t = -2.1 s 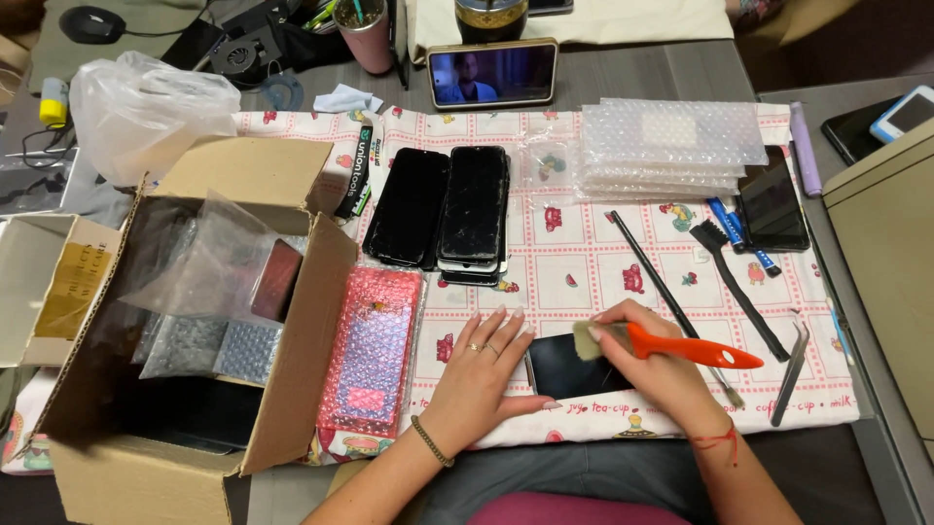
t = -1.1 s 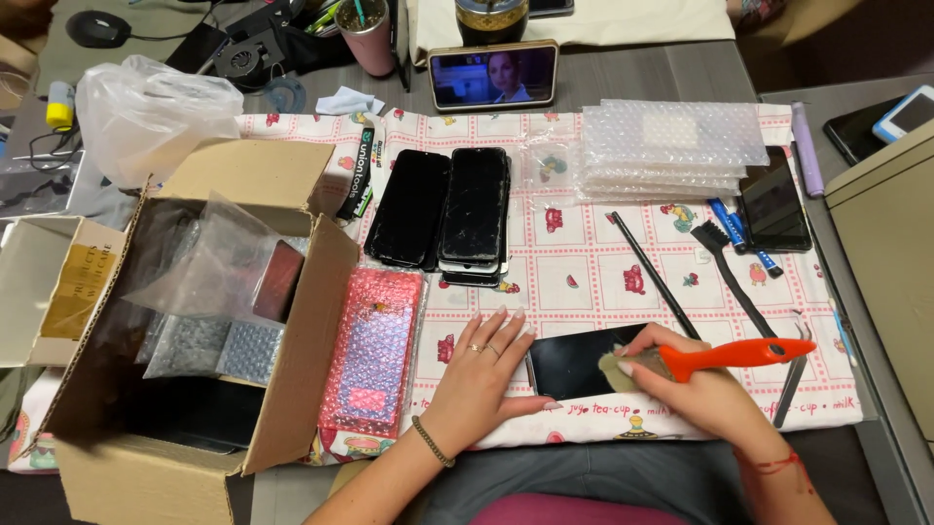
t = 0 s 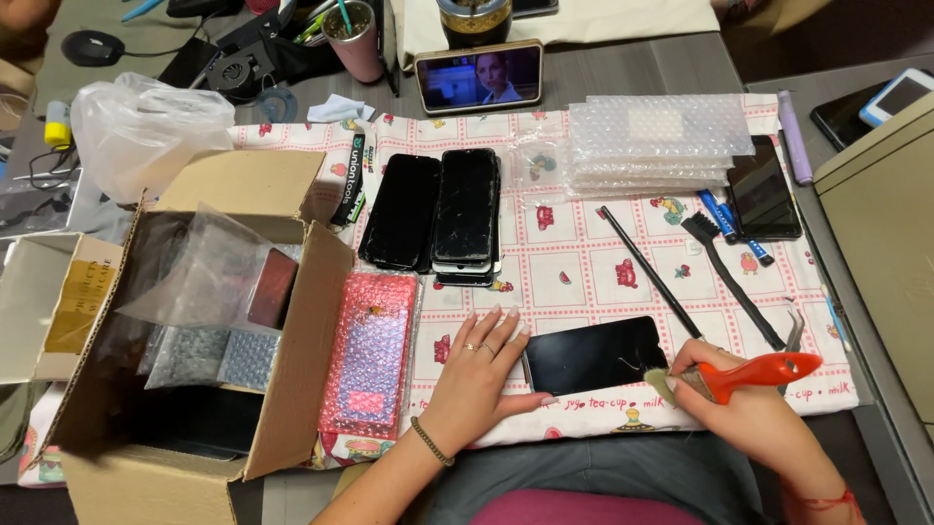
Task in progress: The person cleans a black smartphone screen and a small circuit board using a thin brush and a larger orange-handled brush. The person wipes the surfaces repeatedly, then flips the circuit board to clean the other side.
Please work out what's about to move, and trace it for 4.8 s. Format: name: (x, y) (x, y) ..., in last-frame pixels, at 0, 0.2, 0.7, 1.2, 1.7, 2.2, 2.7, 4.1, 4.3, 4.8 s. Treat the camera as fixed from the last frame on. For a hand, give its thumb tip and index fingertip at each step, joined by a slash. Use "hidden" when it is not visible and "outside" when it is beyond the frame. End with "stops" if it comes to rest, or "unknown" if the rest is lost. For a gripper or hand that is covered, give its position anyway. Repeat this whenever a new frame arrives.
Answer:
black smartphone screen panel with grey back: (594, 357) (594, 357) (594, 363) (604, 379) (583, 355) stops
orange-handled wide brush: (733, 378) (797, 369) (691, 293) stops
long thin black paintbrush: (670, 299) (670, 299) (670, 299) (670, 299) (800, 347) (789, 366) (770, 403) (658, 465) (624, 485) (677, 456)
left hand: (551, 398)/(528, 336) (550, 399)/(529, 336) (547, 401)/(530, 350) (542, 399)/(552, 382) (523, 389)/(536, 378) (528, 390)/(542, 372) (529, 389)/(543, 371) (531, 393)/(543, 376) (530, 394)/(539, 380) (530, 393)/(539, 370)
right hand: (677, 385)/(682, 389) (711, 360)/(721, 351) (703, 333)/(706, 319) (691, 355)/(697, 336) (721, 326)/(748, 330) (707, 325)/(733, 311) (682, 335)/(700, 319) (586, 408)/(592, 394) (564, 428)/(561, 414) (605, 398)/(609, 385)

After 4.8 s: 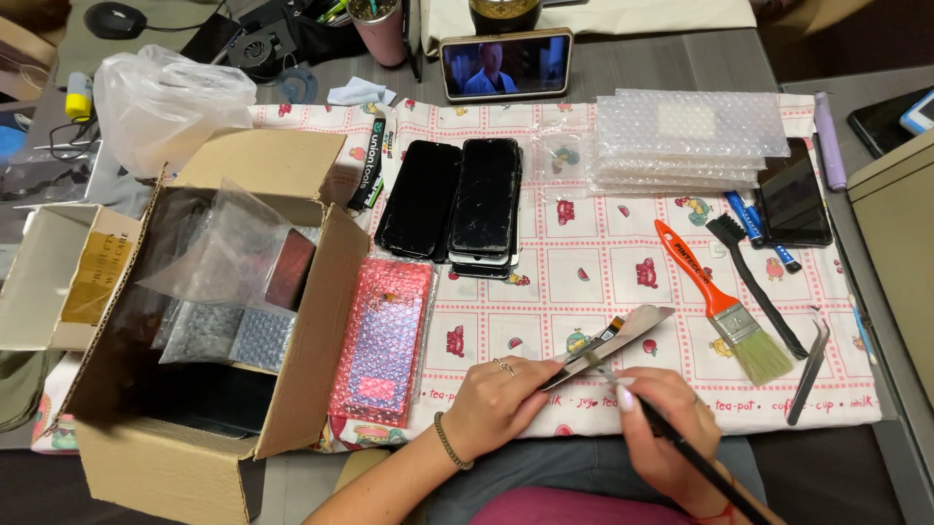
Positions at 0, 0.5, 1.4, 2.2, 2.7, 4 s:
black smartphone screen panel with grey back: (606, 347) (602, 344) (568, 350) (566, 359) stops
long thin black paintbrush: (698, 461) (818, 368) (842, 385) (758, 405) (726, 407) (784, 405)
left hand: (545, 389)/(556, 366) (544, 384)/(556, 366) (551, 386)/(560, 367) (564, 365)/(570, 340) (566, 370)/(567, 346) (558, 364)/(568, 353)
right hand: (625, 397)/(630, 385) (737, 319)/(750, 318) (762, 325)/(768, 322) (644, 351)/(646, 345) (614, 358)/(616, 347) (684, 386)/(673, 382)

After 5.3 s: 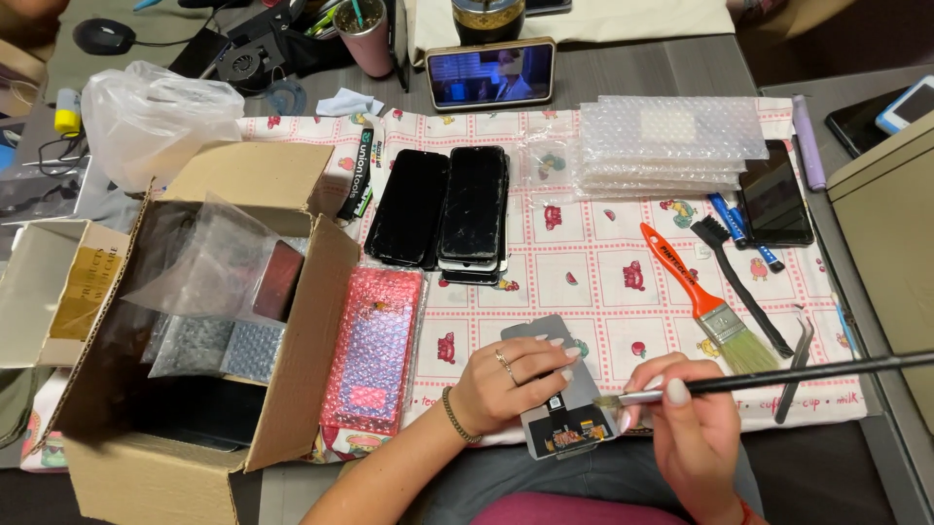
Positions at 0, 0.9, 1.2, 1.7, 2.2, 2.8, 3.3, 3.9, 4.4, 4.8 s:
black smartphone screen panel with grey back: (556, 385) (552, 380) (551, 374) (549, 358) (549, 356) (550, 357) (549, 357) (568, 343) (570, 336) (567, 332)
long thin black paintbrush: (781, 378) (774, 393) (783, 399) (730, 474) (734, 452) (719, 464) (680, 486) (727, 468) (786, 360) (783, 374)
left hand: (561, 378)/(563, 378) (552, 372)/(558, 371) (551, 362)/(557, 364) (553, 366)/(553, 344) (543, 347)/(555, 342) (553, 359)/(556, 342) (550, 358)/(555, 341) (541, 348)/(554, 340) stops
right hand: (672, 386)/(660, 389) (672, 386)/(661, 389) (679, 391)/(668, 392) (665, 423)/(656, 415) (665, 402)/(660, 396) (654, 410)/(658, 403) (625, 446)/(626, 430) (665, 412)/(664, 402) (689, 331)/(683, 331) (690, 337)/(682, 335)

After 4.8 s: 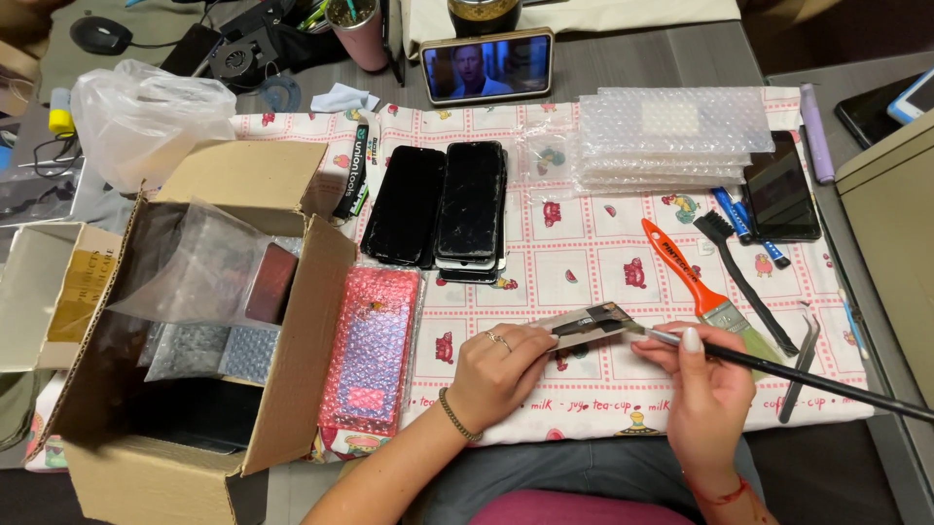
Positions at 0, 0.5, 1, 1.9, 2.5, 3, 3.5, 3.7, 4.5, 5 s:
long thin black paintbrush: (788, 373) (790, 359) (778, 372) (787, 369) (765, 417) (765, 406) (787, 399) (777, 404) (784, 407) (754, 422)
left hand: (547, 347)/(552, 342) (540, 341)/(549, 339) (541, 345)/(551, 339) (543, 343)/(552, 339) (544, 343)/(553, 340) (546, 345)/(554, 345) (544, 344)/(555, 341) (546, 344)/(555, 342) (548, 359)/(563, 341) (554, 364)/(568, 353)
right hand: (692, 336)/(685, 333) (688, 328)/(676, 325) (675, 322)/(670, 317) (685, 328)/(682, 324) (656, 351)/(651, 344) (634, 363)/(632, 360) (687, 335)/(700, 349) (667, 339)/(680, 353) (684, 333)/(689, 343) (672, 335)/(668, 336)

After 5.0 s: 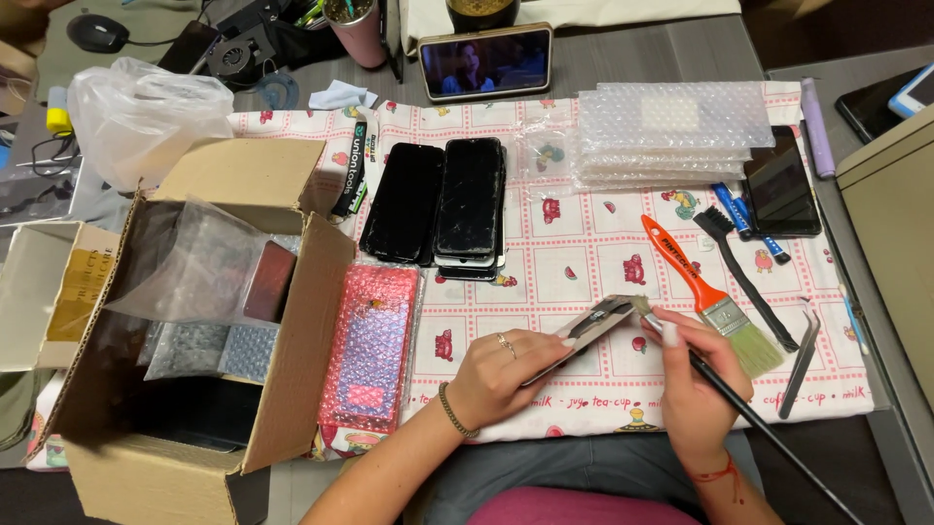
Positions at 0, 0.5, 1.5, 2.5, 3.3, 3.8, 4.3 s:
long thin black paintbrush: (756, 420) (685, 443) (724, 425) (624, 494) (734, 421) (753, 414) (736, 435)
left hand: (554, 362)/(569, 351) (529, 356)/(569, 348) (554, 368)/(567, 354) (543, 372)/(559, 349) (548, 374)/(559, 361) (552, 384)/(561, 363) (560, 379)/(571, 373)
right hand: (673, 333)/(669, 333) (610, 369)/(617, 368) (624, 342)/(630, 346) (558, 425)/(566, 423) (630, 337)/(641, 343) (642, 320)/(653, 329) (618, 346)/(623, 351)

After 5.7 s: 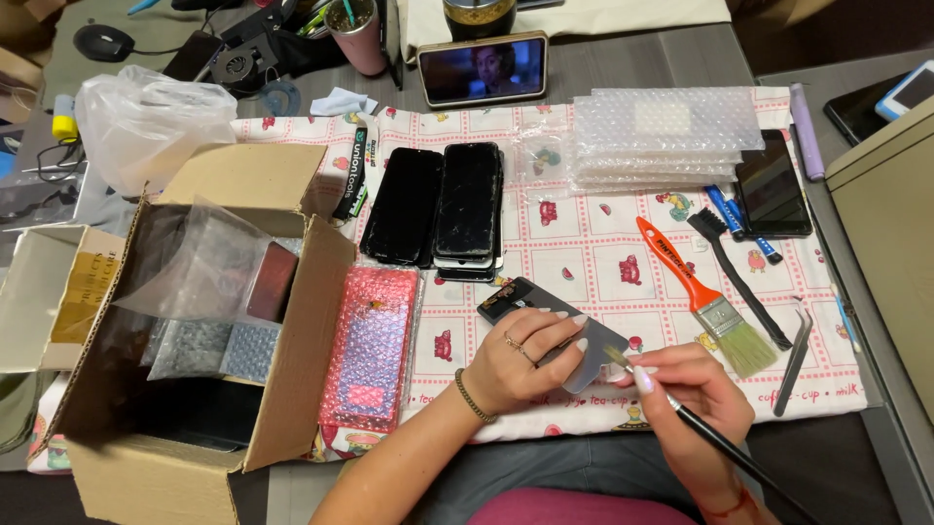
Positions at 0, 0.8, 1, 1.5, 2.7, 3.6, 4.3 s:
long thin black paintbrush: (725, 448) (684, 470) (665, 470) (653, 482) (716, 455) (776, 409) (741, 442)
right hand: (645, 377)/(652, 383) (615, 393)/(627, 394) (605, 400)/(616, 404) (593, 416)/(604, 418) (626, 385)/(634, 389) (643, 349)/(640, 351) (638, 386)/(642, 385)

